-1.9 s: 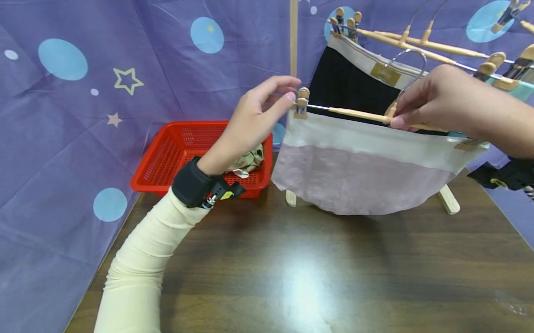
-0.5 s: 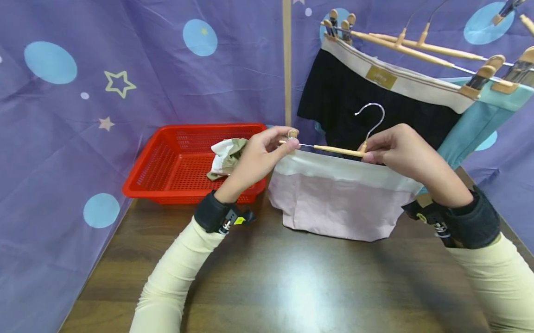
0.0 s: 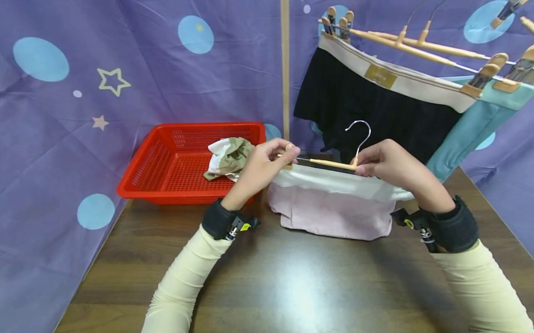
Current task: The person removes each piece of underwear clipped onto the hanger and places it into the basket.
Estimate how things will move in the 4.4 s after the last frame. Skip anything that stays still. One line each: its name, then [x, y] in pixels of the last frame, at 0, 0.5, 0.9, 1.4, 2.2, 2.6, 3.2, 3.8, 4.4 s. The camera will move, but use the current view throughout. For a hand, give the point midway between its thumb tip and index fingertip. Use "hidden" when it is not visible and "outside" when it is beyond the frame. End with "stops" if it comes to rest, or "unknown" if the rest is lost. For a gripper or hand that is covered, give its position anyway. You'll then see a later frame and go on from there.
wooden clip hanger: [353, 166] [348, 172] [345, 175] [342, 177] [341, 177] [341, 178] [341, 179] [341, 179] [337, 181]
pale pink underwear with white waistband: [335, 203] [331, 205] [329, 206] [327, 207] [326, 204] [326, 205] [323, 213] stops
right hand: [348, 171] [344, 175] [341, 178] [337, 180] [333, 175] [333, 177] [331, 179] [332, 177] [328, 179]

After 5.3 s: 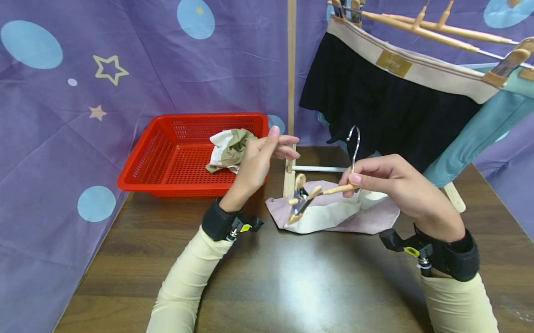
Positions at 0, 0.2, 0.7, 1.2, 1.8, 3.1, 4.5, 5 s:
wooden clip hanger: [350, 187] [351, 194] [363, 197] [368, 201] [375, 196] [377, 181] stops
pale pink underwear with white waistband: [334, 211] [324, 207] [325, 211] [326, 211] [324, 210] [321, 208] stops
left hand: [283, 136] [298, 147] [318, 169] [325, 175] [318, 171] [305, 166] stops
right hand: [341, 183] [344, 187] [353, 196] [359, 202] [366, 197] [370, 180] stops

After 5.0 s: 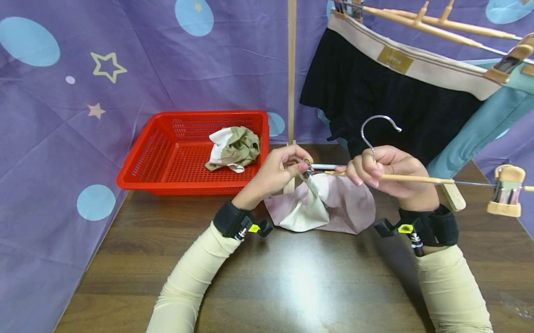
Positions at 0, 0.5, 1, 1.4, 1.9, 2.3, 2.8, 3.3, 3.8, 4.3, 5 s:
wooden clip hanger: [377, 176] [377, 175] [375, 169] [375, 174] [356, 168] [356, 172] [364, 173] [361, 187] [364, 191] [370, 170] [367, 168]
pale pink underwear with white waistband: [320, 205] [319, 204] [316, 204] [317, 203] [315, 205] [313, 204] [312, 205] [313, 205] [313, 206] [310, 205] [307, 204]
left hand: [304, 165] [304, 164] [300, 160] [302, 162] [296, 155] [296, 156] [298, 157] [300, 161] [298, 163] [295, 154] [289, 150]
right hand: [372, 176] [373, 174] [370, 170] [366, 174] [345, 169] [343, 171] [352, 173] [349, 186] [352, 188] [362, 169] [360, 166]

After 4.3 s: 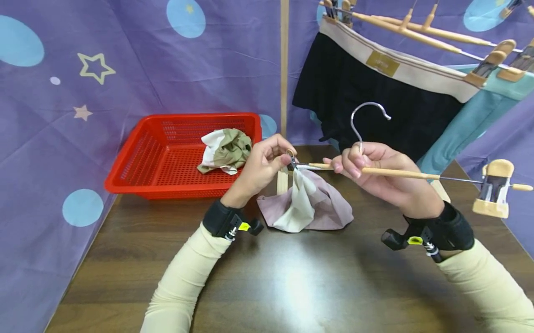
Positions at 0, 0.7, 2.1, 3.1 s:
left hand: [289, 155] [282, 151] [300, 165] unknown

